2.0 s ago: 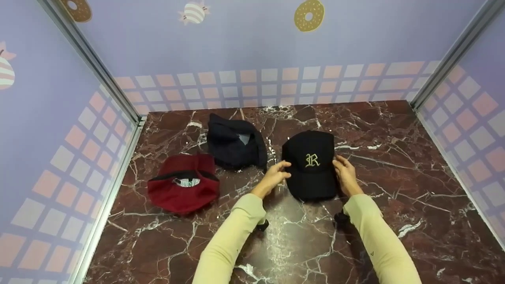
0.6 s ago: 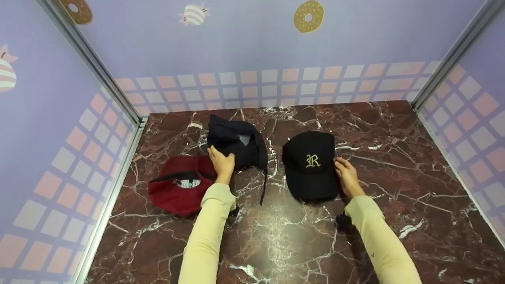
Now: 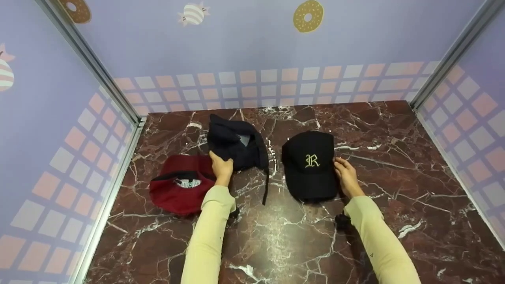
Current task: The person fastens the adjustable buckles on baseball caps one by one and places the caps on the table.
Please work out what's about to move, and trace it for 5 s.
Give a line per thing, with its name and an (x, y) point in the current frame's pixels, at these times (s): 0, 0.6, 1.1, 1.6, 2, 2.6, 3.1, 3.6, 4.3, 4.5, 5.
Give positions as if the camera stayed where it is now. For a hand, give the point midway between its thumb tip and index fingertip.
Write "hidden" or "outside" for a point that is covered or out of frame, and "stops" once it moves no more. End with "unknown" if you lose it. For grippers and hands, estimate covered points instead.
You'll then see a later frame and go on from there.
navy baseball cap with white R: (238, 145) (241, 147) (246, 151) (251, 154) (256, 154) (266, 154) (265, 155) (264, 158) (266, 158) (264, 158) (260, 157)
left hand: (218, 150) (222, 157) (226, 162) (232, 164) (239, 166) (252, 166) (247, 165) (243, 159) (251, 145) (249, 148) (241, 151)
right hand: (332, 157) (332, 157) (332, 157) (329, 158) (333, 157) (338, 152) (339, 145) (317, 145) (292, 171) (291, 179) (284, 182)

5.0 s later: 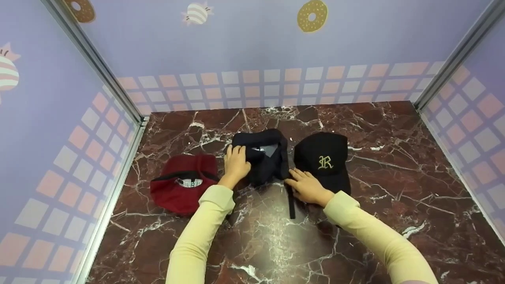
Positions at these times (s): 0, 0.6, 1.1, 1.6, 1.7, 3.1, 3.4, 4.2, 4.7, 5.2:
navy baseball cap with white R: (263, 157) (263, 158) (265, 160) (268, 161) (268, 161) (271, 163) (271, 164) (273, 166) (274, 168) (276, 169)
left hand: (243, 151) (242, 149) (244, 150) (243, 151) (244, 152) (255, 157) (256, 157) (262, 160) (265, 163) (265, 166)
right hand: (287, 183) (284, 188) (291, 181) (295, 170) (296, 169) (294, 153) (294, 149) (286, 149) (283, 153) (284, 160)

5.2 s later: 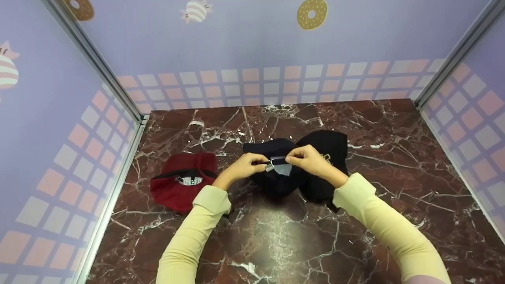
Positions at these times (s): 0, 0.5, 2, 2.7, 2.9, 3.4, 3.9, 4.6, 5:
right hand: (283, 158) (283, 164) (281, 170) (279, 173) (277, 172) (277, 173) (277, 174) (288, 171) (286, 172)

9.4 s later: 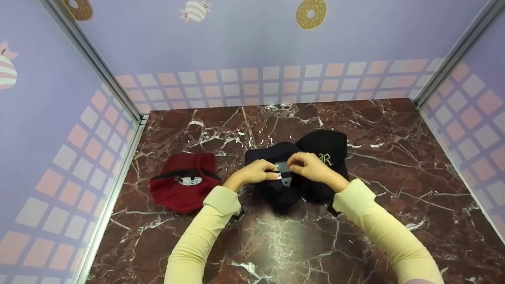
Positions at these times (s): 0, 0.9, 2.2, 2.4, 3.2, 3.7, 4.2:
left hand: (275, 174) (274, 170) (252, 168) (249, 172) (243, 171) (245, 162) (240, 162)
right hand: (287, 164) (279, 181) (306, 157) (305, 161) (307, 170) (304, 168) (312, 162)

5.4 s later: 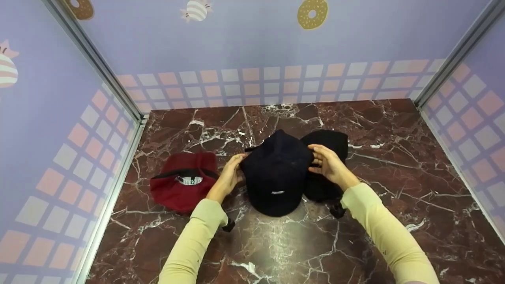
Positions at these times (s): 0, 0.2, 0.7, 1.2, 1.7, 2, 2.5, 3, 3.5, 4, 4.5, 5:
navy baseball cap with white R: (276, 174) (275, 178) (270, 186) (270, 185) (270, 186) (270, 189) (272, 195) (272, 200) (273, 200) stops
left hand: (242, 154) (243, 157) (242, 162) (248, 156) (259, 159) (261, 160) (262, 165) (264, 171) (258, 174) (253, 187) stops
right hand: (308, 145) (307, 147) (304, 151) (285, 152) (273, 157) (272, 160) (272, 169) (276, 174) (285, 175) (289, 186) (291, 182) (293, 177)

